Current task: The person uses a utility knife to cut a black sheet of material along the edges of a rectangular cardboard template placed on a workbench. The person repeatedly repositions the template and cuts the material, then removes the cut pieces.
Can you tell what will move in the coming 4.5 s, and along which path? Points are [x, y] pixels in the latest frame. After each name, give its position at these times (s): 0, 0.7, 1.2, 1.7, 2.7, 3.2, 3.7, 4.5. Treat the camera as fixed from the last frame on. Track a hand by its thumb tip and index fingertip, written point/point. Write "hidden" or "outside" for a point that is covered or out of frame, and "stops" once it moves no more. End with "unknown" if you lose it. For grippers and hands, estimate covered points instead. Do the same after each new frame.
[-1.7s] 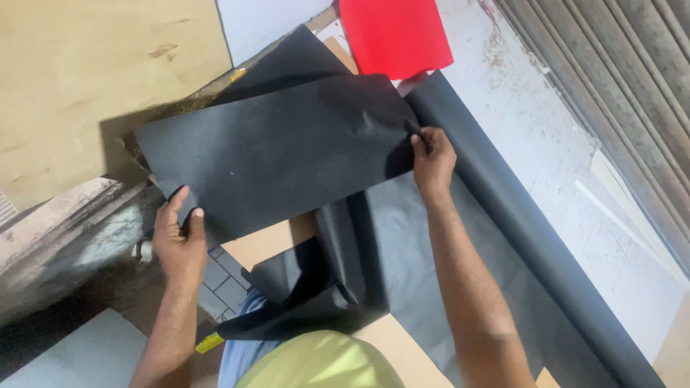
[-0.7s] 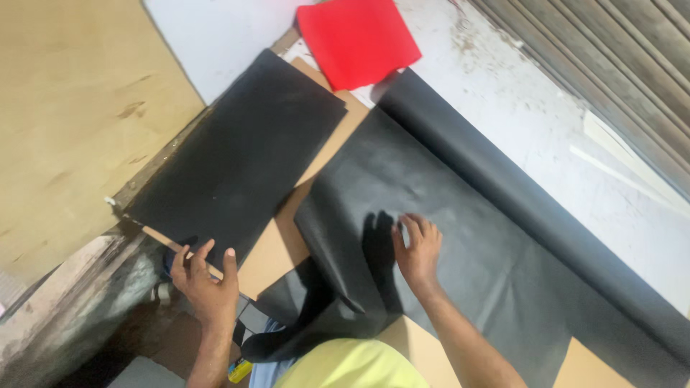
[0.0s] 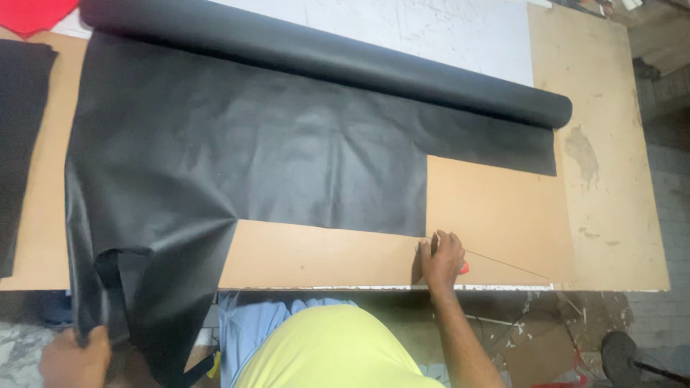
partly unrolled black sheet roll: [291, 140] [315, 143] [333, 112] stops
teal and red utility knife: [461, 265] [452, 253] [432, 250] [468, 265] [582, 282] outside [461, 220] [437, 220]
rectangular cardboard template: [496, 212] [496, 212] [496, 212] [496, 212] [500, 231] [619, 233] [357, 181] [344, 177]
left hand: [101, 323]/[72, 332] [104, 355]/[82, 370] [79, 350]/[58, 362] [357, 237]/[354, 223] [481, 262]/[472, 236] [472, 237]/[452, 219] [292, 196]/[281, 178] [283, 226]/[266, 206]
right hand: [423, 239]/[438, 231] [419, 224]/[434, 215] [440, 246]/[449, 234] [479, 265]/[486, 258] [592, 276]/[591, 276] outside [467, 213]/[466, 206] [449, 206]/[452, 199]

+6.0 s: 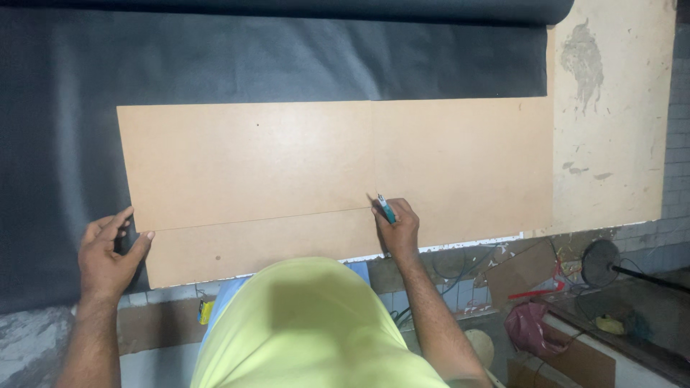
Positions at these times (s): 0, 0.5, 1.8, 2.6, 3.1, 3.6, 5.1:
teal and red utility knife: [387, 211] [379, 216] [377, 215] [375, 214] [377, 211] [382, 210] [367, 164]
left hand: [153, 238]/[133, 212] [145, 228]/[132, 205] [146, 237]/[128, 216] [150, 246]/[133, 225] [152, 250]/[135, 229] [157, 251]/[140, 230] [233, 189]/[177, 155]
right hand: [375, 210]/[378, 203] [364, 216]/[368, 207] [366, 215]/[370, 208] [369, 213]/[369, 206] [370, 210]/[372, 205] [370, 210]/[375, 202] [361, 165]/[358, 164]

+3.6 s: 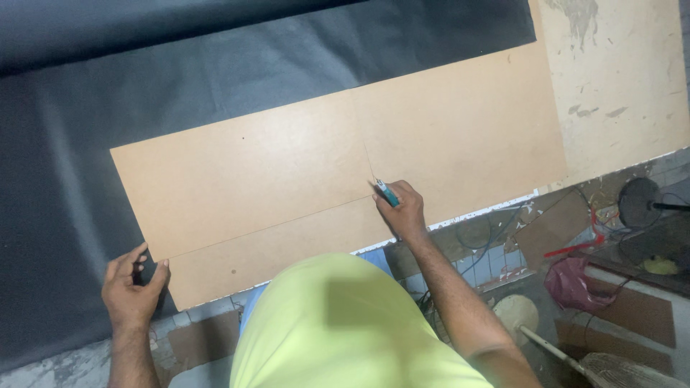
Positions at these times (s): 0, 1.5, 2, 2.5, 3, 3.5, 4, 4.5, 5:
teal and red utility knife: [388, 194] [367, 149] [155, 125] [144, 125] [186, 118] [336, 98] [394, 82] [417, 147] [324, 219]
rectangular cardboard template: [250, 174] [227, 170] [231, 197] [242, 194] [244, 190] [247, 169] [240, 159] [231, 142] [222, 152]
left hand: [166, 264]/[146, 245] [233, 193]/[170, 164] [223, 196]/[182, 164] [224, 197]/[193, 167] [222, 193]/[190, 162] [238, 187]/[190, 149] [249, 184]/[184, 143] [239, 169]/[193, 118] [188, 155]/[211, 133]
right hand: [376, 196]/[379, 187] [361, 150]/[357, 150] [156, 132]/[137, 117] [146, 134]/[129, 125] [189, 126]/[172, 120] [337, 102]/[319, 98] [397, 84]/[380, 82] [405, 151]/[414, 127] [314, 220]/[325, 198]

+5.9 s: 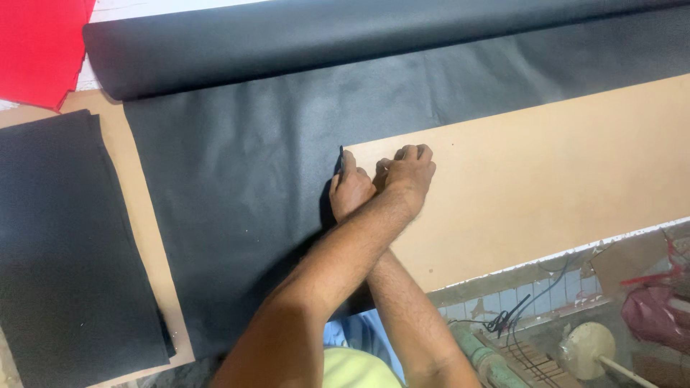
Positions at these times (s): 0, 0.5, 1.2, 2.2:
teal and red utility knife: [339, 165] [337, 167] [381, 279] [441, 285]
rectangular cardboard template: [458, 178] [456, 179] [475, 180] [460, 201]
left hand: [405, 202]/[417, 163] [404, 198]/[419, 163] [414, 200]/[432, 163] [369, 266]/[353, 236]
right hand: [338, 175]/[348, 151] [337, 177]/[347, 157] [380, 292]/[385, 265] [443, 294]/[433, 278]

